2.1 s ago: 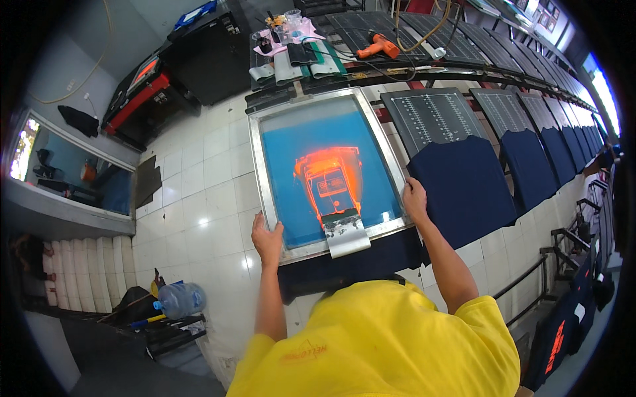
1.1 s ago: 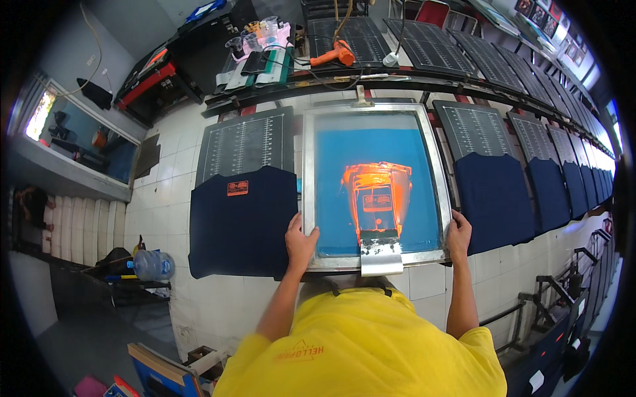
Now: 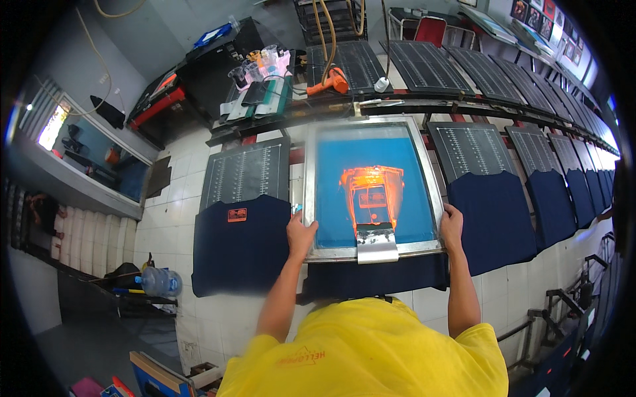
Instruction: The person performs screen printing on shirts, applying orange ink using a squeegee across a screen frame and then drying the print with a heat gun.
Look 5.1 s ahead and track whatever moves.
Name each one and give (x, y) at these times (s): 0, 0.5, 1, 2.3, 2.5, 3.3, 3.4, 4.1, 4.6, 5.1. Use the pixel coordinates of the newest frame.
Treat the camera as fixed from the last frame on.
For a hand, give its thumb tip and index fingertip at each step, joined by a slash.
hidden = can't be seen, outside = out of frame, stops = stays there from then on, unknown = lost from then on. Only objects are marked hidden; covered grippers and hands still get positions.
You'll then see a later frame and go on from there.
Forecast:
navy T-shirt with orange print: (240, 246) (240, 246) (240, 246) (254, 252) (252, 251) (247, 252) (250, 253) (241, 249) (244, 245) (245, 246)
left hand: (314, 222)/(303, 212) (308, 223)/(300, 213) (319, 225)/(309, 214) (221, 206)/(218, 203) (220, 205)/(217, 204) (254, 245)/(250, 243) (259, 249)/(254, 247) (240, 231)/(238, 231) (213, 202)/(211, 199) (244, 221)/(245, 220)
right hand: (444, 212)/(441, 204) (438, 213)/(436, 205) (442, 210)/(440, 200) (430, 236)/(431, 222) (419, 242)/(420, 227) (396, 233)/(391, 217) (396, 232)/(391, 217) (392, 234)/(387, 219) (393, 240)/(389, 226) (434, 236)/(436, 224)

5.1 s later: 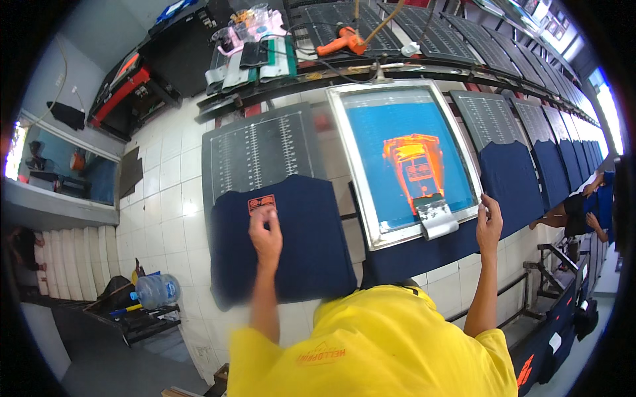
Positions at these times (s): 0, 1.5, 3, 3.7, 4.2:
metal squeegee: (436, 217) (436, 217) (417, 157) (429, 209) (420, 172)
left hand: (273, 211)/(273, 209) (362, 218)/(348, 211) (419, 238)/(428, 245) (417, 240)/(426, 248) (415, 238)/(423, 245)
right hand: (483, 208)/(483, 196) (461, 200)/(461, 184) (428, 163)/(423, 153) (446, 218)/(439, 202) (437, 183)/(434, 167)

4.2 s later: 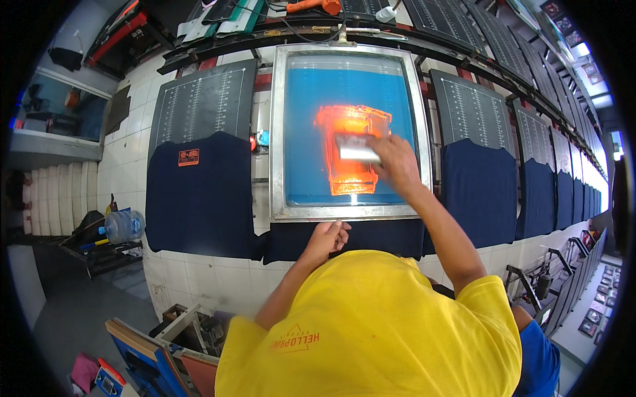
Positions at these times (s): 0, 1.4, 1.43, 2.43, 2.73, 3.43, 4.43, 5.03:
metal squeegee: (358, 149) (349, 205) (349, 205) (353, 195) (351, 200) (352, 206) (351, 174) (346, 206)
left hand: (339, 220)/(347, 230) (279, 185)/(269, 173) (279, 185)/(270, 173) (340, 212)/(345, 193) (337, 222)/(343, 207) (340, 226)/(346, 209) (337, 188)/(348, 171) (330, 224)/(332, 206)
right hand: (374, 166)/(370, 147) (426, 173)/(426, 169) (426, 173)/(426, 169) (369, 214)/(362, 193) (367, 220)/(359, 203) (369, 221)/(363, 201) (374, 182)/(369, 170) (371, 222)/(373, 199)

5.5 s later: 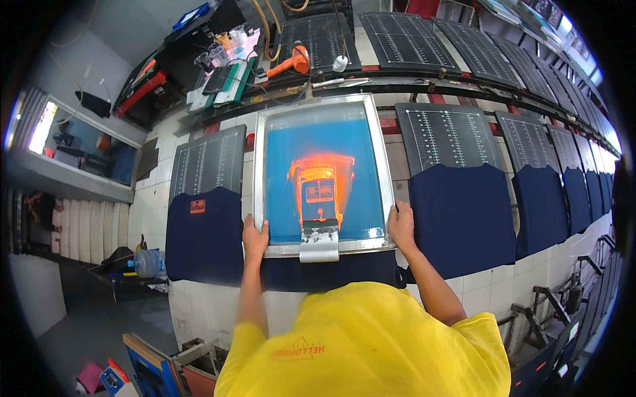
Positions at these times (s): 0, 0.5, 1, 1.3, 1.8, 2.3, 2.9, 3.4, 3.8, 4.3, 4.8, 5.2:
aluminium screen frame with blue mesh: (320, 176) (328, 180) (405, 182) (451, 181) (460, 179) (455, 169) (453, 168) (453, 168) (472, 171) stops
metal squeegee: (319, 243) (319, 243) (319, 243) (319, 243) (319, 243) (319, 243) (319, 243) (319, 243) (459, 227) (470, 210) (468, 152) (461, 154)
left hand: (265, 222)/(248, 214) (267, 226)/(256, 214) (344, 239)/(333, 227) (404, 229)/(394, 216) (418, 222)/(410, 211) (409, 210)/(397, 200) (410, 208)/(396, 200) (409, 208)/(398, 201) (423, 227)/(415, 219) (456, 239)/(463, 242) (458, 239)/(464, 248) (458, 241)/(463, 250)
right hand: (393, 208)/(393, 200) (404, 205)/(404, 198) (473, 208)/(471, 200) (507, 206)/(504, 198) (510, 207)/(507, 200) (505, 197)/(503, 191) (504, 191)/(502, 186) (503, 190)/(501, 187) (487, 235)/(487, 214) (483, 215)/(481, 204) (475, 162)/(472, 150) (469, 163)/(465, 151)

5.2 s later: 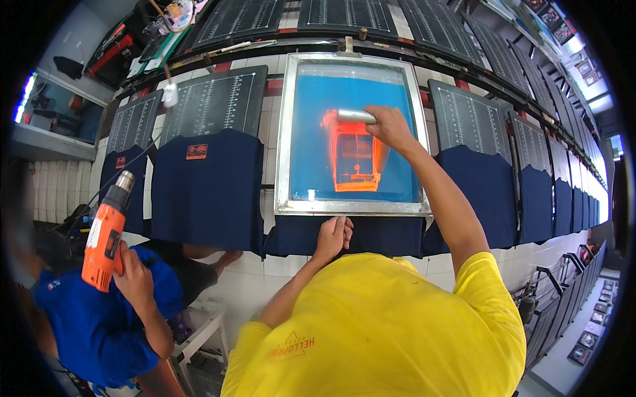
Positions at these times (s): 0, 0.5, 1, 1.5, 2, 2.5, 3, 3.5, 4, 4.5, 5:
metal squeegee: (357, 117) (358, 180) (355, 164) (363, 168) (357, 200) (358, 200) (358, 200) (358, 200) (359, 188) (362, 165) (366, 153)
left hand: (342, 216)/(350, 228) (342, 215)/(350, 228) (342, 216)/(349, 228) (341, 216)/(349, 227) (339, 221)/(347, 225) (282, 189)/(278, 180) (283, 178)/(275, 168) (299, 187)/(286, 174) (338, 222)/(347, 229) (333, 212)/(341, 222) (335, 212)/(344, 222)
right hand: (367, 128)/(363, 115) (373, 194)/(368, 175) (371, 177)/(367, 163) (380, 183)/(374, 162) (366, 225)/(366, 201) (429, 182)/(433, 173) (423, 175)/(421, 170) (396, 199)/(403, 180) (376, 203)/(370, 184) (377, 179)/(374, 162) (380, 166)/(375, 149)

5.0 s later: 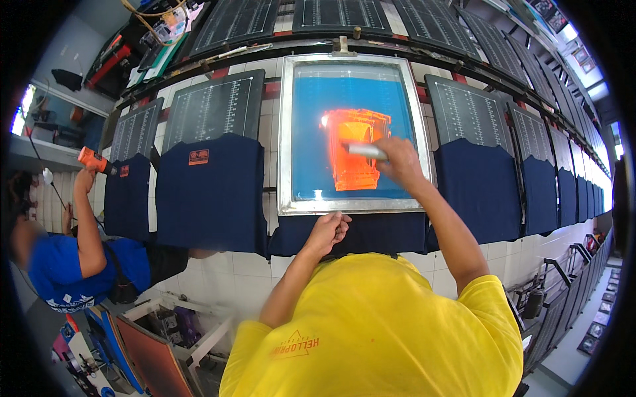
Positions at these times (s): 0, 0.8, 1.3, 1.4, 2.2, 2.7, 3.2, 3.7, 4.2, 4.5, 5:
aluminium screen frame with blue mesh: (353, 134) (352, 135) (352, 135) (352, 135) (352, 135) (352, 135) (352, 135) (348, 131) (349, 131) (350, 131) (398, 141)
metal squeegee: (366, 151) (353, 198) (347, 144) (349, 164) (348, 133) (349, 186) (337, 201) (327, 203) stops
left hand: (338, 211)/(348, 221) (341, 210)/(349, 193) (335, 144)/(344, 130) (334, 164)/(343, 149) (337, 128)/(341, 124) (338, 197)/(349, 180) (338, 218)/(345, 202) (281, 178)/(267, 172) (283, 174)/(270, 167) (280, 173)/(273, 163) (327, 187)/(318, 177)
right hand: (380, 163)/(375, 146) (372, 207)/(364, 192) (363, 144)/(359, 134) (365, 164)/(362, 152) (366, 134)/(363, 127) (373, 192)/(369, 181) (361, 223)/(366, 198) (420, 177)/(421, 168) (419, 172)/(419, 167) (422, 170)/(420, 164) (461, 183)/(459, 174)

